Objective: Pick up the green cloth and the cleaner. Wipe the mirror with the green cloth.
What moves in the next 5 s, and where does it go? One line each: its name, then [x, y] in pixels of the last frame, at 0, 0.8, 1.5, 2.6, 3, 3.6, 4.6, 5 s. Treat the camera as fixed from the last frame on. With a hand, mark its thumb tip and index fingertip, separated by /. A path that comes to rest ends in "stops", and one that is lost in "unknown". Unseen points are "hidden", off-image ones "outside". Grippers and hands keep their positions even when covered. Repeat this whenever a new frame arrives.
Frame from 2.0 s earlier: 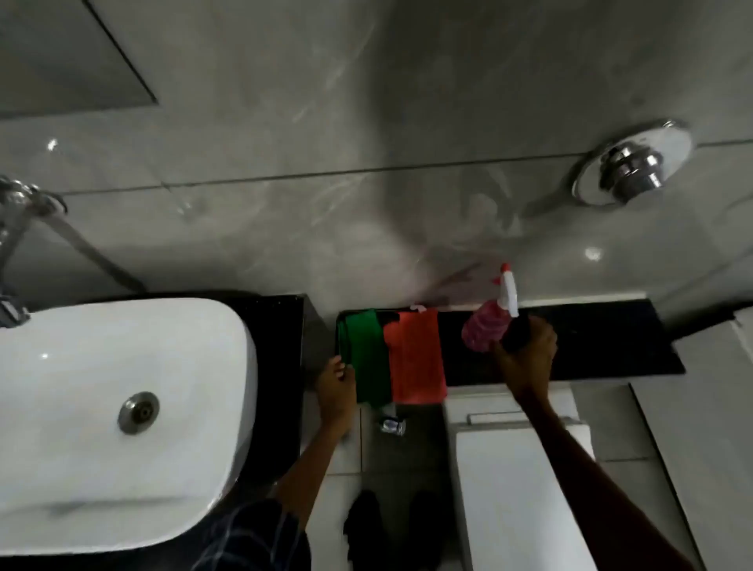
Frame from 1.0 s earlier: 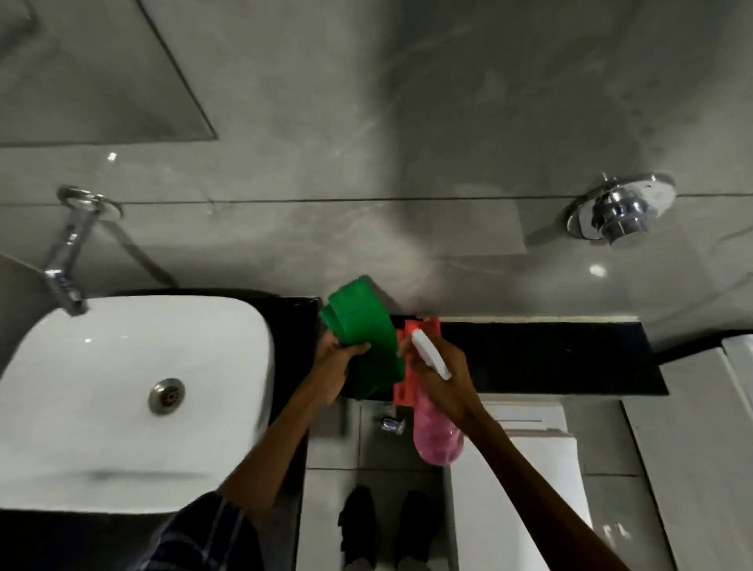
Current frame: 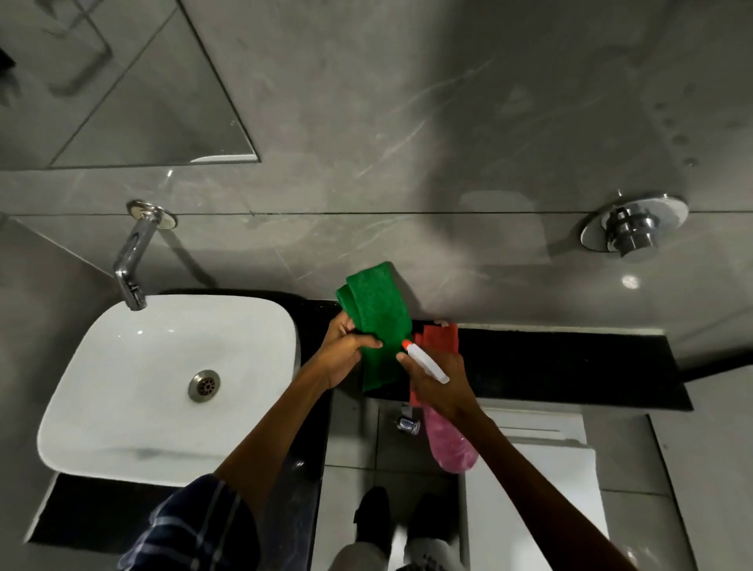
green cloth: [378, 320] [392, 356] [113, 128] outside outside hidden hidden hidden
pink spray bottle: [445, 421] [503, 347] stops
left hand: [379, 352]/[382, 317] [391, 380]/[388, 345] [24, 147]/[19, 81] outside outside outside outside outside
right hand: [405, 355]/[413, 366] [505, 362]/[512, 363] [54, 32]/[76, 51] outside outside unknown

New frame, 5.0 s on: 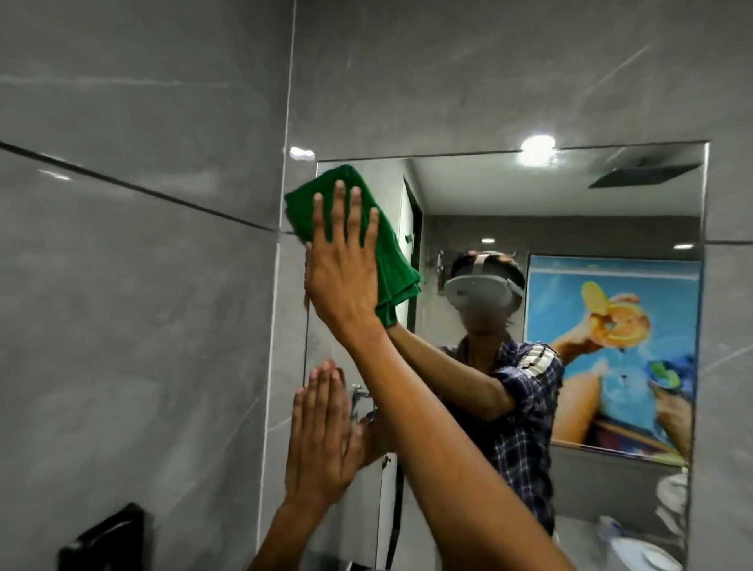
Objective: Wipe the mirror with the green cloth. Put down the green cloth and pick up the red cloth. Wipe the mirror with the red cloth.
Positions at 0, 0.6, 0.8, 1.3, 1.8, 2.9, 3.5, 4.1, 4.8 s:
green cloth: [351, 241] [595, 376] [419, 354] [365, 486] outside outside outside hidden hidden
red cloth: hidden hidden hidden hidden outside outside outside [617, 420] [413, 392]
left hand: [354, 416]/[335, 369] [358, 416]/[334, 369] [359, 421]/[335, 373] [337, 505]/[373, 475] outside outside outside [585, 401]/[575, 372] [342, 409]/[313, 367]
right hand: [313, 252]/[324, 200] [530, 334]/[598, 318] [368, 352]/[393, 307] [358, 542]/[355, 475] outside outside outside [618, 425]/[647, 382] [369, 392]/[410, 343]

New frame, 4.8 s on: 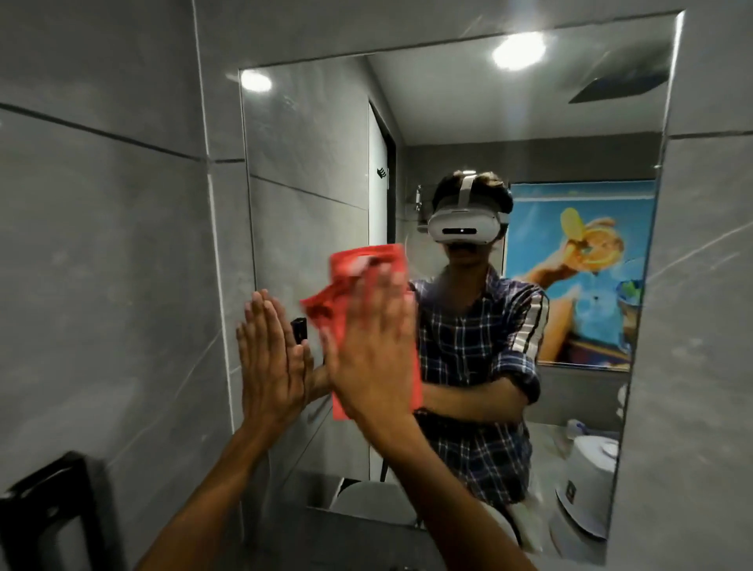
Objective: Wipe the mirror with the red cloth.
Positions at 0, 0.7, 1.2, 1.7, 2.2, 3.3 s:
red cloth: [365, 324] [583, 246] [494, 238] [516, 82] [267, 202] [309, 371]
left hand: [298, 346]/[265, 308] [288, 353]/[262, 305] [293, 350]/[267, 300] [299, 334]/[275, 288] [295, 339]/[272, 288] [289, 387]/[319, 368]
right hand: [321, 327]/[359, 274] [577, 234]/[656, 212] [499, 239]/[530, 166] [493, 73]/[570, 9] [256, 214]/[246, 145] [312, 370]/[306, 319]

